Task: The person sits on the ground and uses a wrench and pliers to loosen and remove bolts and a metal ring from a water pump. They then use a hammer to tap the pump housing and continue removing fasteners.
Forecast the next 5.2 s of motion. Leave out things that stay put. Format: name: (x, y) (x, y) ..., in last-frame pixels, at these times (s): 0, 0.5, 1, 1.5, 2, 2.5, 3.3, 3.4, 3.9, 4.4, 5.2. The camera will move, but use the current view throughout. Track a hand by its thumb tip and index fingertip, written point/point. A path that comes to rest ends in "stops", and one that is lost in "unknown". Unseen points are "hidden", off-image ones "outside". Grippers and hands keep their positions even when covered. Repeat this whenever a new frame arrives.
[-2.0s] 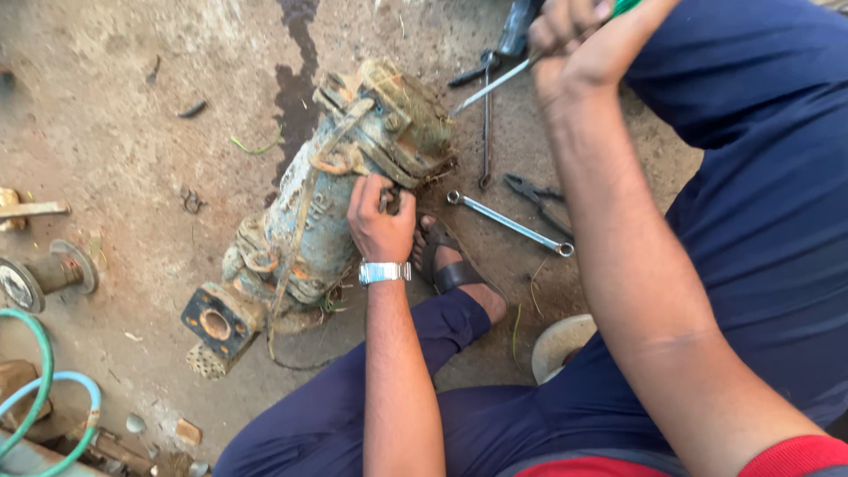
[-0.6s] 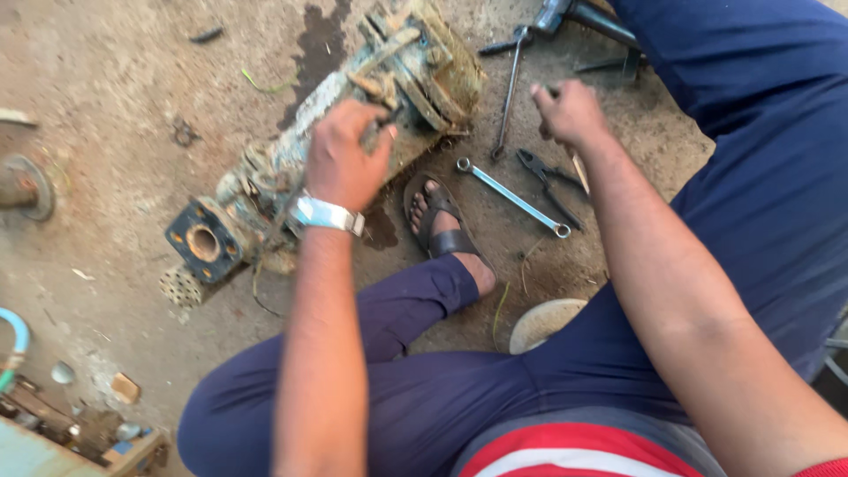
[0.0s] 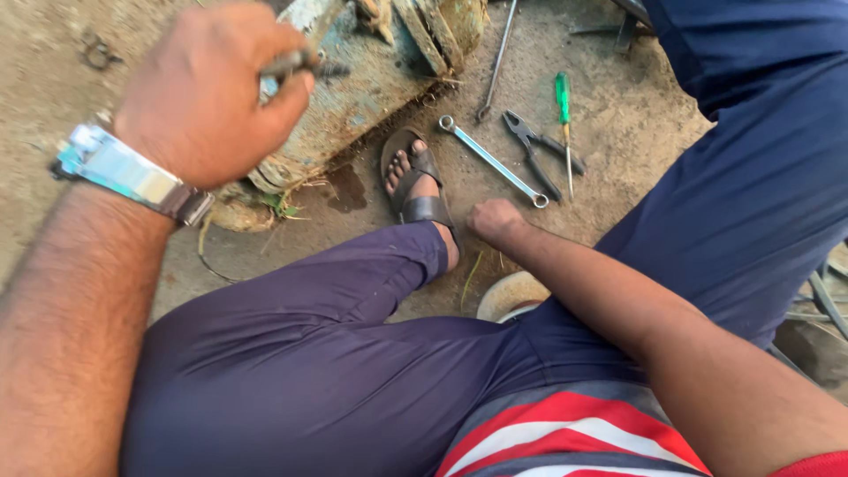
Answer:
rusty open-end wrench: (285, 64) (343, 46) (407, 48) (438, 72) (430, 47) (456, 72) (481, 41) (465, 21) (473, 25) (453, 46) (174, 316)
dark steel bolt: (329, 69) (419, 83) (467, 77) (479, 70) (483, 55) (493, 57) (515, 41) (500, 19) (510, 46) (486, 38) (194, 279)
left hand: (308, 86)/(299, 63) (399, 89)/(393, 66) (449, 87)/(439, 66) (464, 85)/(453, 62) (462, 70)/(452, 50) (473, 67)/(467, 48) (480, 53)/(490, 19) (484, 51)/(485, 13) (480, 60)/(486, 16) (472, 63)/(451, 49) (213, 285)/(200, 283)
right hand: (474, 225)/(470, 219) (491, 103)/(483, 76) (498, 100)/(495, 69) (508, 78)/(495, 60) (507, 62)/(487, 44) (534, 10)/(500, 71) (534, 1)/(508, 58) (528, 1)/(507, 43) outside/(492, 51) (501, 31)/(509, 72) (484, 145)/(496, 133)

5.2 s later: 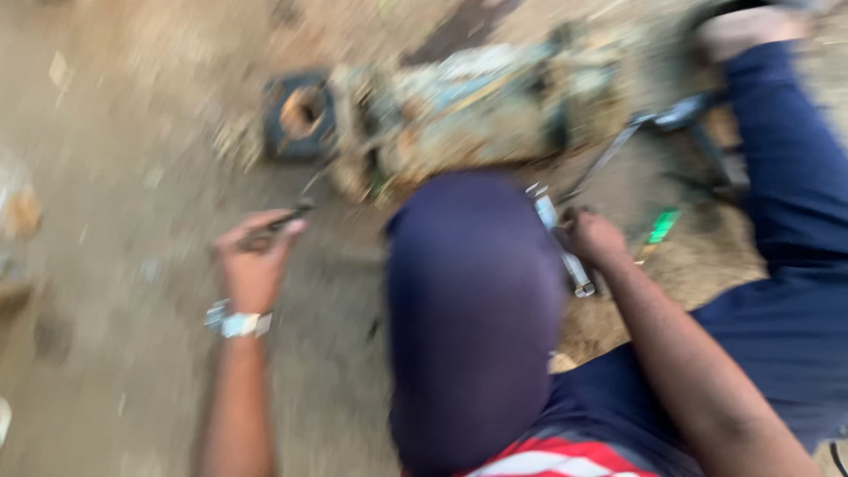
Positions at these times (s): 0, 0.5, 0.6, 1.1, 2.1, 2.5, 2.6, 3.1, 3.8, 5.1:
green-handled screwdriver: (656, 238) (656, 238) (656, 238) (656, 238) (656, 238) (656, 238) (656, 238) (651, 256) (667, 156) (614, 240)
shiny silver ring spanner: (562, 242) (583, 219) (587, 214) (611, 187) (654, 169) (584, 184) (588, 184) (542, 237) stops
rusty open-end wrench: (260, 237) (341, 330) (344, 332) (332, 296) (285, 161) hidden hidden hidden (290, 122) (398, 115)
dark steel bolt: (292, 216) (356, 321) (357, 321) hidden hidden hidden hidden hidden hidden hidden
left hand: (305, 229)/(292, 222) (359, 317)/(348, 315) (363, 319)/(350, 317) (303, 237)/(285, 244) (327, 166)/(321, 160) (361, 207)/(360, 204) (378, 225)/(378, 223) (446, 210)/(452, 216) (342, 139)/(347, 126) (443, 130)/(443, 119)
right hand: (557, 228)/(567, 224) (566, 238)/(576, 235) (569, 238)/(578, 236) (607, 217)/(605, 198) (619, 199)/(623, 176) (597, 212)/(591, 182) (588, 220)/(582, 193) (662, 216)/(699, 206) (748, 137)/(717, 151) (569, 190)/(582, 180)

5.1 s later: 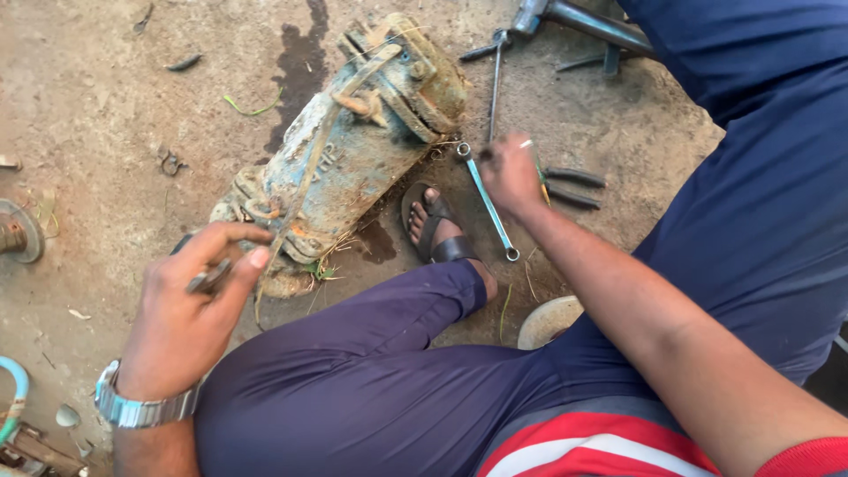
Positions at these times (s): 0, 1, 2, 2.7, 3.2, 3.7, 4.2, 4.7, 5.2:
green-handled screwdriver: (538, 172) (467, 361) stops
rusty open-end wrench: (212, 276) (104, 297) hidden (234, 380) (202, 269) (263, 243) (257, 239) (260, 249) (316, 241)
dark steel bolt: hidden hidden hidden (448, 93) (457, 203) (424, 207) (413, 197) (410, 199) (449, 180)
small hex nut: hidden hidden hidden (253, 334) (324, 236) (371, 198) (370, 193) (365, 195) (426, 166)
left hand: (261, 254)/(261, 238) (182, 268)/(163, 268) (397, 266)/(398, 262) (260, 342)/(228, 320) (306, 254)/(305, 227) (354, 220)/(353, 208) (364, 219)/(357, 202) (359, 219)/(353, 197) (393, 229)/(387, 197)
right hand: (472, 153)/(477, 135) (452, 155)/(445, 150) (505, 162)/(505, 155) (458, 117)/(450, 78) (461, 223)/(463, 197) (454, 212)/(455, 195) (444, 201)/(437, 174) (458, 193)/(447, 151) (505, 119)/(453, 147)

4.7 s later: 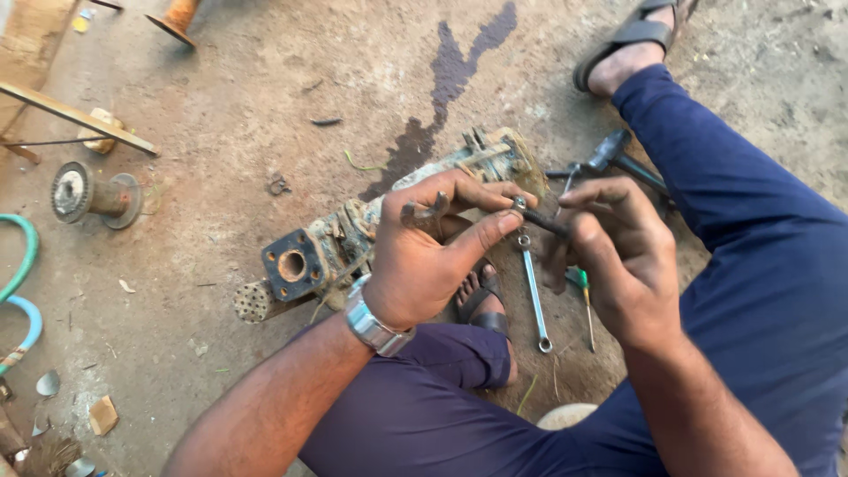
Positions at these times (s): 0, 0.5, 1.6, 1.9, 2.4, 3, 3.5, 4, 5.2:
rusty blue water pump: (378, 225) (378, 225) (378, 225) (378, 225) (378, 225) (378, 225) (378, 225) (378, 225) (402, 218)
rusty open-end wrench: (428, 223) (474, 226) (451, 235) (441, 232) (434, 223) (407, 250) hidden hidden hidden
dark steel bolt: (543, 221) (571, 219) (556, 227) (548, 228) (543, 214) (520, 215) (376, 420) (434, 408) hidden
small hex nut: (519, 205) (556, 206) (539, 211) (528, 207) (518, 197) (510, 201) hidden hidden hidden
left hand: (510, 220)/(508, 205) (538, 230)/(546, 203) (528, 235)/(541, 200) (521, 231)/(529, 189) (511, 220)/(517, 168) (484, 239)/(495, 203) (384, 409)/(377, 403) (446, 403)/(437, 403) (278, 254)/(261, 255)
right hand: (579, 227)/(571, 202) (614, 196)/(563, 209) (597, 203)/(556, 181) (577, 215)/(544, 194) (597, 220)/(545, 194) (577, 210)/(545, 210) (553, 249)/(553, 245) (574, 221)/(572, 217) (519, 164)/(539, 138)

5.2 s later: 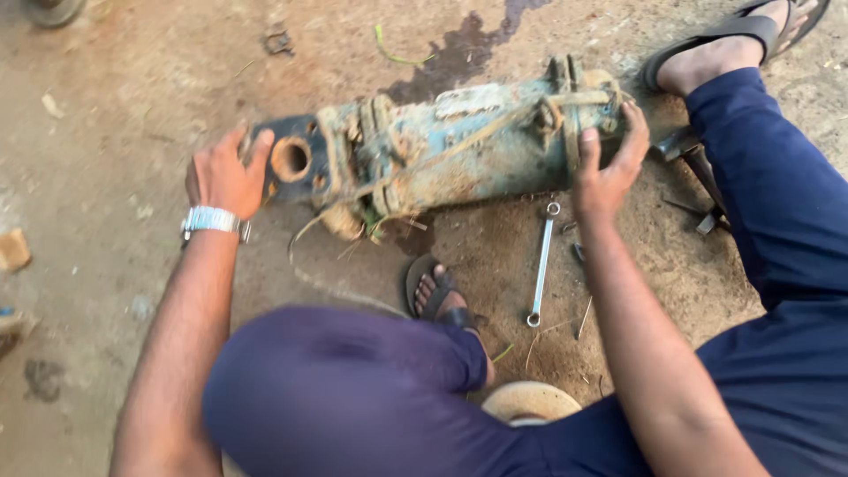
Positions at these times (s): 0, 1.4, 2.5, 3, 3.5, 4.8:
rusty blue water pump: (444, 148) (446, 120) (426, 189) stops
rusty open-end wrench: hidden (274, 196) (525, 229) (517, 352) (517, 344) (431, 250)
left hand: (265, 136)/(242, 131) (303, 186)/(264, 207) (542, 234)/(517, 238) (503, 333)/(505, 327) (496, 321)/(505, 316) unknown
right hand: (595, 126)/(629, 102) (602, 99)/(631, 58) (630, 242)/(631, 228) (635, 232)/(629, 222) (662, 218)/(659, 209) (439, 280)/(445, 264)

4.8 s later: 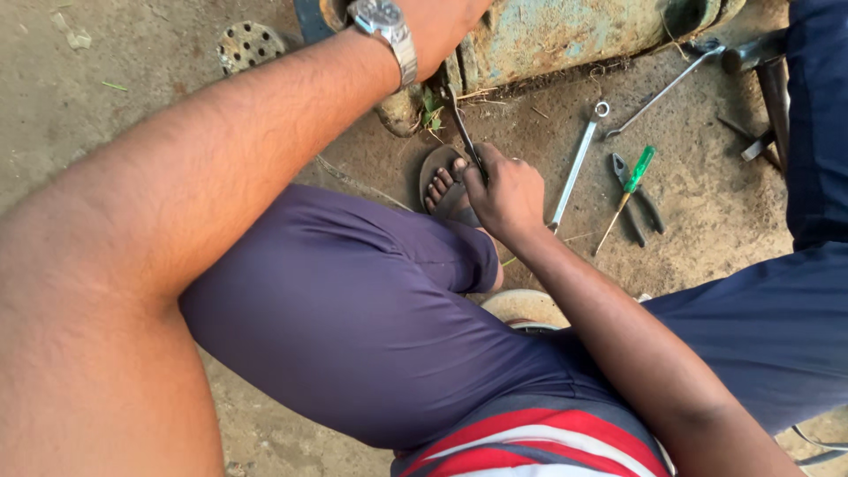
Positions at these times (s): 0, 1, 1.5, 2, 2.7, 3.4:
rusty open-end wrench: (464, 133) (470, 82) (456, 117) (448, 89) (462, 130) (474, 159)
right hand: (469, 169)/(476, 153) (466, 116)/(470, 122) (468, 157)/(472, 142) (467, 149)/(468, 118) (459, 166)/(464, 178) (479, 191)/(492, 197)

